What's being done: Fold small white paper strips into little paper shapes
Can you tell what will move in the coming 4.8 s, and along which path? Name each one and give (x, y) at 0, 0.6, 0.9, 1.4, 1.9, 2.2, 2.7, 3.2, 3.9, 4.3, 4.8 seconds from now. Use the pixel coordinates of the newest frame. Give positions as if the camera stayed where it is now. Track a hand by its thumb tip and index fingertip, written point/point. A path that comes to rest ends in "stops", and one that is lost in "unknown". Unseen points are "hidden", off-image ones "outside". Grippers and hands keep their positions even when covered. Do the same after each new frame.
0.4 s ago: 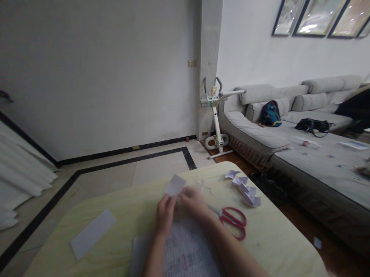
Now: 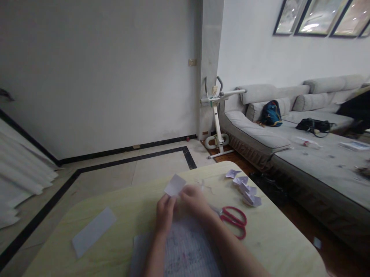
small folded white paper: (175, 185) (174, 187) (174, 187) (175, 188) (175, 185) (178, 192) (176, 192) (178, 195) (180, 201) (177, 196) (176, 196)
left hand: (175, 197)/(176, 203) (174, 197)/(174, 206) (174, 197)/(174, 207) (174, 198)/(174, 208) (176, 196)/(176, 205) (172, 193)/(174, 192) (174, 194)/(175, 196) (174, 194)/(175, 192) (177, 195)/(178, 194) (174, 193)/(173, 188) (174, 193)/(175, 191)
right hand: (182, 194)/(182, 200) (183, 192)/(183, 197) (183, 192)/(183, 197) (187, 188)/(186, 192) (184, 188)/(182, 192) (186, 194)/(186, 198) (184, 193)/(184, 193) (183, 193)/(183, 193) (183, 193)/(179, 191) (178, 193)/(177, 194) (180, 193)/(178, 196)

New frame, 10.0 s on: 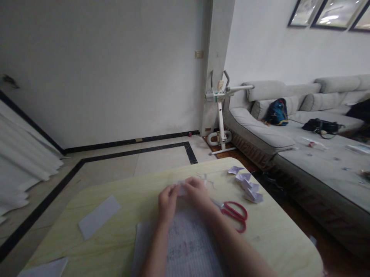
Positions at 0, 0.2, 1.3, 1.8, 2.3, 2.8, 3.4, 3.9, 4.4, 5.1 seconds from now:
left hand: (179, 186)/(180, 189) (179, 187)/(181, 189) (179, 187)/(180, 189) (177, 186)/(179, 189) (174, 186)/(176, 188) (171, 185)/(174, 189) (173, 187)/(177, 189) (176, 186)/(178, 186) (177, 188)/(179, 187) (178, 188)/(180, 187)

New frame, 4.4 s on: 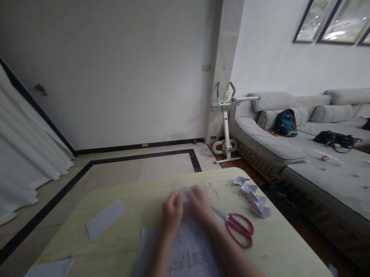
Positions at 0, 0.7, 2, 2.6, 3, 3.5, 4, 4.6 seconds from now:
left hand: (182, 196)/(183, 195) (183, 196)/(185, 195) (184, 195)/(185, 195) (187, 196)/(189, 199) (188, 196)/(190, 200) (181, 193)/(181, 191) (185, 194)/(186, 190) unknown

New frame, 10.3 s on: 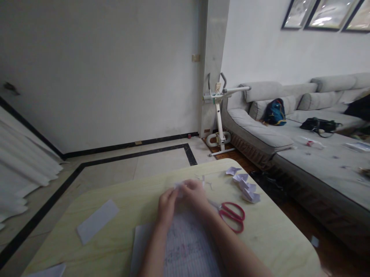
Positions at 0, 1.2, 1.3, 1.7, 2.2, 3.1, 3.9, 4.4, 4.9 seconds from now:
right hand: (181, 186)/(180, 188) (184, 183)/(183, 187) (185, 183)/(184, 188) (183, 183)/(184, 190) (183, 184)/(185, 192) (185, 185)/(185, 190) (183, 187)/(183, 191) (183, 187)/(185, 192) (186, 185)/(187, 191)

